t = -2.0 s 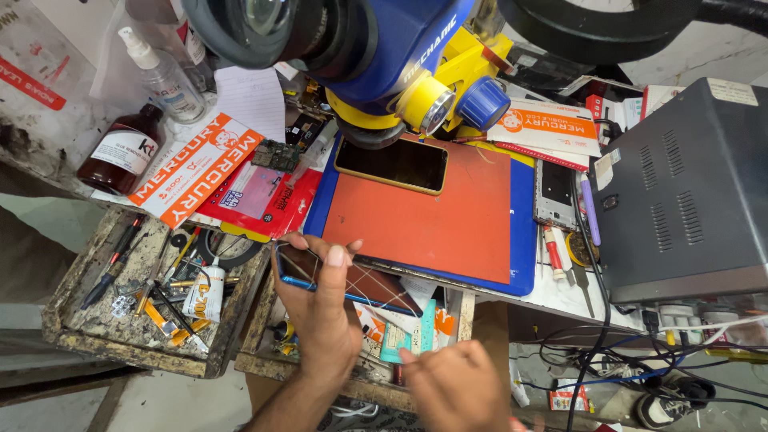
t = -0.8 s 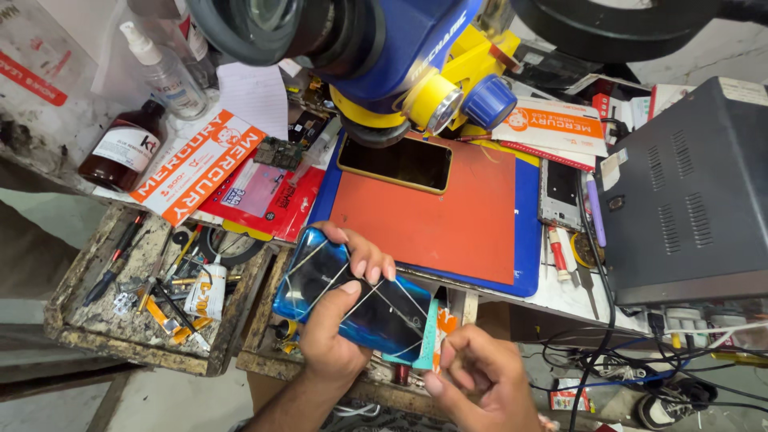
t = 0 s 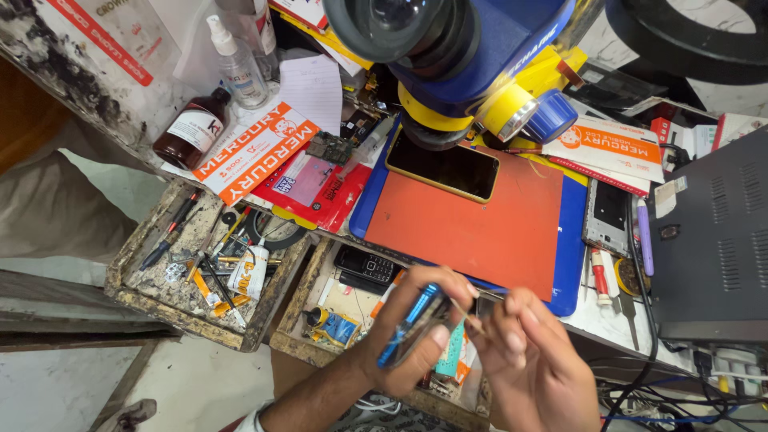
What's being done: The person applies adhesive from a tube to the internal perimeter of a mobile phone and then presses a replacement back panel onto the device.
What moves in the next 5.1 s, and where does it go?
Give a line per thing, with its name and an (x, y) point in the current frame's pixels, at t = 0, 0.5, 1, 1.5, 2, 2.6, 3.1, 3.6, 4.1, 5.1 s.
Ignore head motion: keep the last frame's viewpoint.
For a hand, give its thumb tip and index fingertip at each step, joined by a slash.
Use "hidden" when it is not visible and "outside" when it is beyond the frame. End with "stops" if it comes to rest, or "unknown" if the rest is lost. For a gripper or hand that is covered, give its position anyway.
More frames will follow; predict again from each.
blue smartphone: (410, 324) (416, 322) (462, 381) (433, 389) (449, 413) (403, 300) (421, 286) (426, 302) (413, 294) (412, 289)
thin rubber band: (463, 312) (478, 313) (481, 308) (446, 360) (553, 321) (526, 327) (399, 314) (422, 298) (458, 301) (422, 290)
left hand: (442, 338)/(456, 293) (442, 338)/(468, 287) (437, 431)/(518, 373) (450, 385)/(481, 353) (459, 418)/(486, 393) (424, 300)/(426, 264) (369, 257)/(405, 228) (392, 319)/(412, 254) (424, 282)/(429, 240) (394, 261)/(397, 226)
right hand: (531, 310)/(513, 308) (555, 315)/(527, 303) (517, 291)/(490, 275) (527, 319)/(556, 271) (571, 270)/(586, 271) (670, 431)/(663, 431) (419, 377)/(401, 380) (434, 385)/(440, 391) (530, 336)/(546, 359) (421, 372)/(437, 343)

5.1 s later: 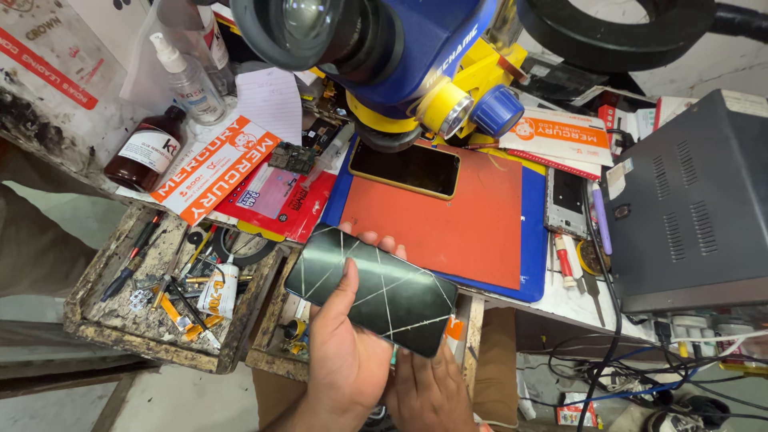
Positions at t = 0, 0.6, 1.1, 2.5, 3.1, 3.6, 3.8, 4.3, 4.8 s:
blue smartphone: (372, 290) (402, 292) (443, 290) (429, 286) (485, 301) (471, 299) (461, 297) (435, 281) (356, 253)
thin rubber band: (382, 290) (409, 294) (433, 287) (424, 286) (485, 301) (471, 299) (461, 297) (436, 281) (356, 251)
left hand: (350, 264)/(353, 229) (385, 274)/(399, 237) (412, 304)/(420, 284) (363, 302)/(380, 293) (458, 368)/(459, 321) (464, 372)/(445, 310) (456, 367)/(442, 309) (430, 353)/(421, 293) (369, 279)/(404, 288)
right hand: (395, 371)/(408, 340) (409, 354)/(456, 269) (460, 337)/(453, 251) (448, 322)/(461, 233) (524, 319)/(527, 224) (522, 298)/(502, 227) (510, 294)/(476, 227) (485, 271)/(427, 229) (444, 300)/(434, 248)

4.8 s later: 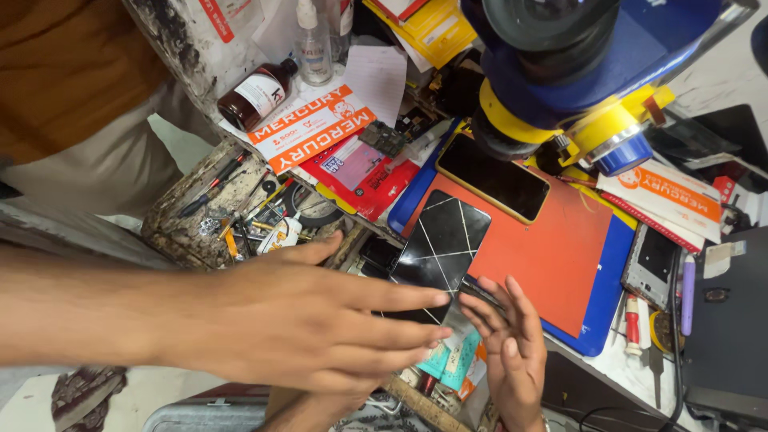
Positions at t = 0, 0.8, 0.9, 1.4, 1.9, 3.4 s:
blue smartphone: (434, 258) (425, 215) (416, 187) (416, 187) hidden hidden
thin rubber band: (434, 256) (426, 211) (419, 184) hidden hidden hidden
wooden drawer with keypad phone and packets: (414, 330) (414, 330) (414, 330) (402, 333) (420, 334) (440, 307)
left hand: (437, 288)/(477, 310) (378, 301)/(400, 267) (381, 313)/(384, 264) (372, 376)/(343, 303) (375, 374)/(358, 300) (347, 321)/(343, 282)
right hand: (511, 336)/(509, 278) (495, 347)/(499, 294) (503, 346)/(508, 294) (574, 350)/(533, 290) (541, 350)/(561, 321) (565, 305)/(562, 300)

